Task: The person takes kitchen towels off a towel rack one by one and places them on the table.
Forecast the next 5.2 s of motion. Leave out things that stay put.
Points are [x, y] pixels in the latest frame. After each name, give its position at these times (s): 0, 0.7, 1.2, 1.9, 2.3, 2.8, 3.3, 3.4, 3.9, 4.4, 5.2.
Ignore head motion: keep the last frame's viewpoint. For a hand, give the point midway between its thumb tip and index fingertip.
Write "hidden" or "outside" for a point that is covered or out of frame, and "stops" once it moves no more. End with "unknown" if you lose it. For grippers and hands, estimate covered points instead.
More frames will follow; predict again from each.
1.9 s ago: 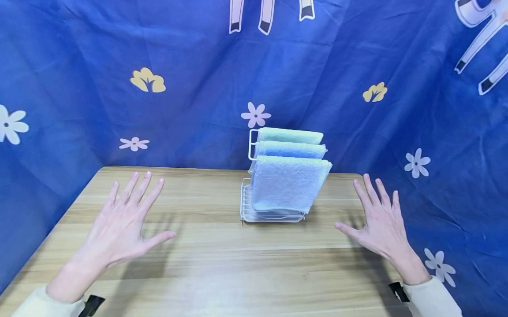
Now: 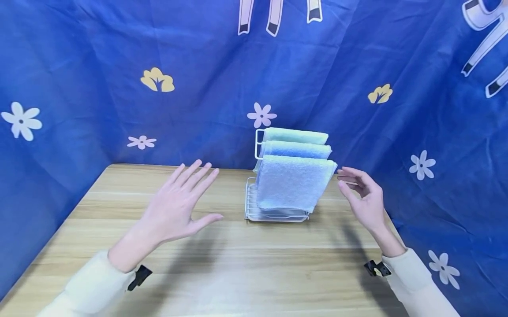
light blue folded towel: [294, 183] [294, 183] [294, 183] [294, 183] [294, 183] [292, 185] [290, 185] [290, 184] [288, 183] [289, 174] [282, 161]
left hand: [205, 193] [241, 182] [267, 176] [287, 166] [289, 163] [290, 164] [287, 164] [287, 164] [283, 162] [278, 153] [263, 136]
right hand: [329, 176] [326, 168] [324, 166] stops

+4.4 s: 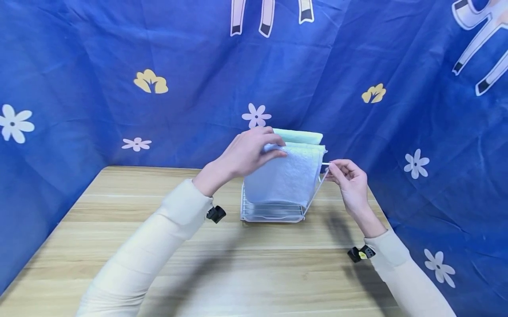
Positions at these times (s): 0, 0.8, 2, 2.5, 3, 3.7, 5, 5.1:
light blue folded towel: [283, 173] [275, 161] [248, 137] [216, 157] [195, 173] [184, 198] [176, 226] [177, 225]
left hand: [272, 153] [256, 135] [214, 108] [191, 127] [173, 149] [163, 179] [162, 205] [162, 202]

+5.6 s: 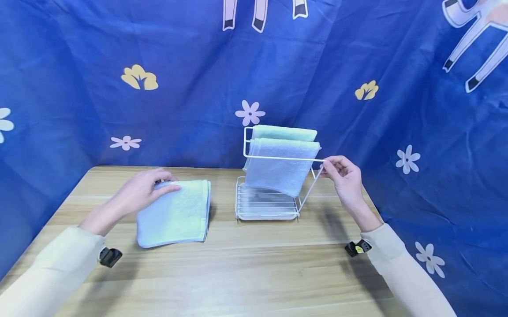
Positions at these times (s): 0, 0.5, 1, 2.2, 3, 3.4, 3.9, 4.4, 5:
light blue folded towel: [175, 214] [179, 209] [183, 206] [182, 205] [195, 219] stops
left hand: [164, 188] [171, 181] [176, 178] [173, 179] [176, 171] [192, 153] [218, 143] [242, 140] [260, 144]

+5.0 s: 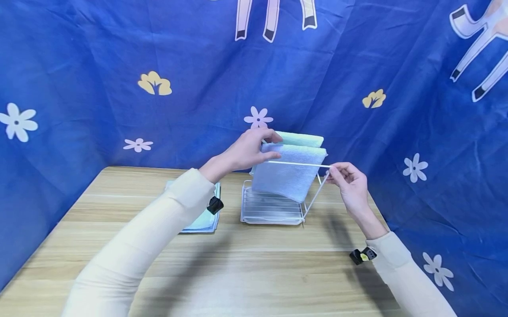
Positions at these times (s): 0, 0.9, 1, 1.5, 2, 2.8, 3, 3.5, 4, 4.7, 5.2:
light blue folded towel: [287, 172] [287, 172] [287, 172] [287, 172] [286, 171] [287, 169] [286, 167] [285, 160] [284, 155] [282, 143] [280, 132]
left hand: [268, 148] [278, 150] [278, 150] [277, 150] [277, 149] [277, 145] [276, 142] [272, 136] [267, 131] [258, 116] [252, 106]

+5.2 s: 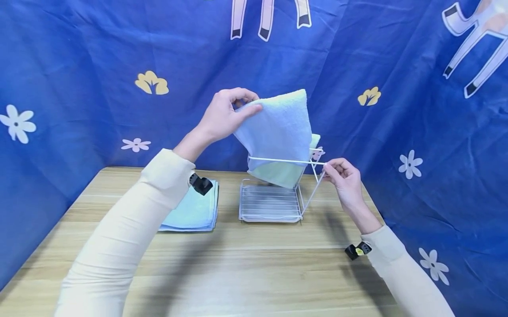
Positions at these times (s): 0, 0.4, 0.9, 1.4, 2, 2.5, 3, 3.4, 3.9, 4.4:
light blue folded towel: [275, 130] [273, 123] [261, 111] [248, 110] [216, 124] [198, 142] [187, 171] [181, 198] [177, 225] [174, 253]
left hand: [248, 105] [242, 96] [221, 89] [204, 90] [181, 95] [167, 112] [161, 143] [155, 172] [153, 203] [148, 231]

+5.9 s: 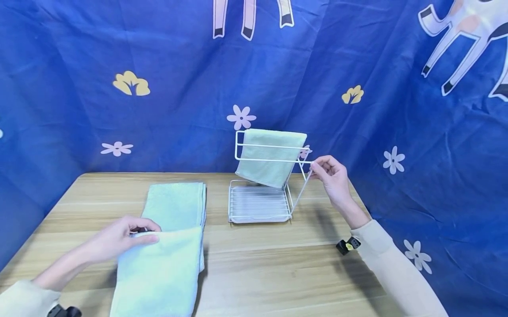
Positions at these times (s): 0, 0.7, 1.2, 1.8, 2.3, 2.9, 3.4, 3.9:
light blue folded towel: [159, 275] [155, 283] stops
left hand: [144, 239] [145, 252] [147, 251] [141, 239] [158, 202] [191, 164] [213, 144] [231, 129]

